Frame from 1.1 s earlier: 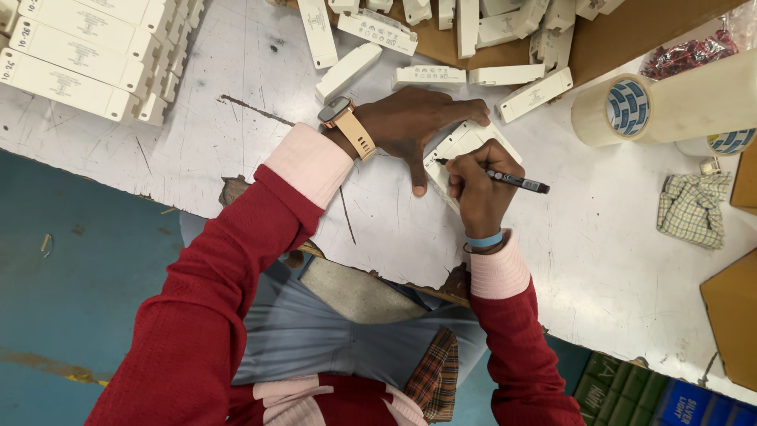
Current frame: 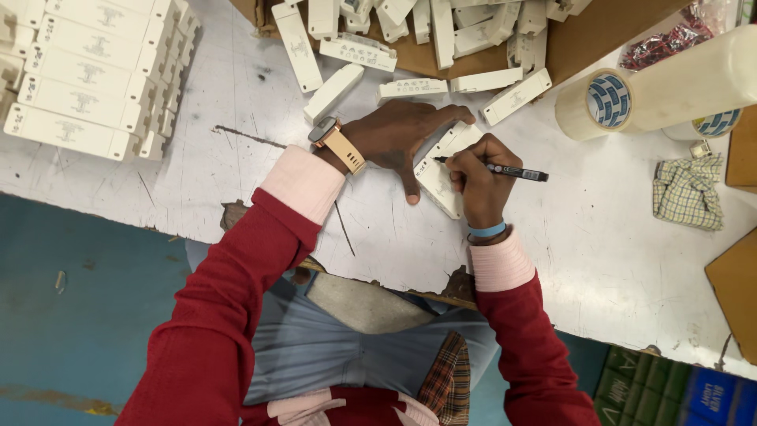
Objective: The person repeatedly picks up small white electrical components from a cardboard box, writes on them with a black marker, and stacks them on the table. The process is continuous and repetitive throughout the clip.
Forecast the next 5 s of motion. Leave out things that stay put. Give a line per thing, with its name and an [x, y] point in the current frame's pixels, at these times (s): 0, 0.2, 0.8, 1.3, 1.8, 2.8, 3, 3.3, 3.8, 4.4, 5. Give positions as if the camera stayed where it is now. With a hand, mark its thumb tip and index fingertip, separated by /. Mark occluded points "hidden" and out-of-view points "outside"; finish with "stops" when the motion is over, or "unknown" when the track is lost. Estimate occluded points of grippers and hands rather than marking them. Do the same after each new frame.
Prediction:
black marker: [499, 169] [497, 167] [499, 163] [504, 166] [502, 163] [508, 154] [515, 157] [511, 153] [514, 153] [519, 154] [527, 151]
right hand: [459, 153]/[464, 167] [456, 152]/[463, 166] [461, 148]/[465, 163] [464, 146]/[468, 161] [463, 145]/[466, 160] [470, 139]/[477, 153] [476, 140]/[480, 154] [474, 138]/[480, 153] [478, 137]/[484, 152] [480, 134]/[484, 150] [493, 132]/[498, 147]

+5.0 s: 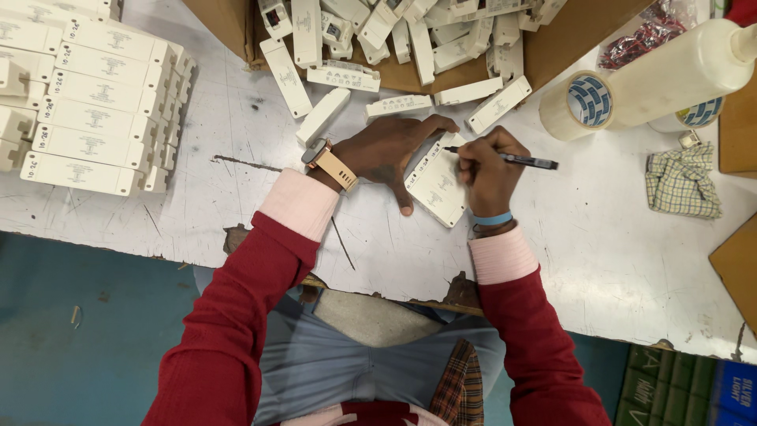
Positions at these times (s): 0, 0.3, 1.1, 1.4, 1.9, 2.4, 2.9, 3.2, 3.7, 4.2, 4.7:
black marker: [506, 157] [506, 142] [507, 144] [505, 145] [510, 145] [510, 141] [509, 141] [539, 143] [551, 128] [526, 123] [479, 121]
bunch of white electrical components: [445, 179] [446, 180] [447, 179] [446, 181] [448, 180] [446, 179] [447, 180] [448, 172] [342, 136] [53, 85] [33, 99]
left hand: [402, 216]/[452, 128] [403, 216]/[453, 129] [408, 221]/[454, 129] [408, 221]/[454, 128] [407, 220]/[454, 128] [407, 218]/[453, 107] [408, 219]/[457, 114] [407, 215]/[449, 118] [330, 207]/[285, 95] [98, 170]/outside [198, 190]/[187, 182]
right hand: [472, 143]/[478, 156] [473, 134]/[478, 147] [472, 135]/[479, 149] [472, 134]/[478, 149] [475, 131]/[483, 147] [475, 129]/[484, 145] [476, 128]/[482, 145] [508, 117]/[511, 127] [555, 84]/[556, 76] [531, 84]/[521, 81] [448, 106]/[471, 83]

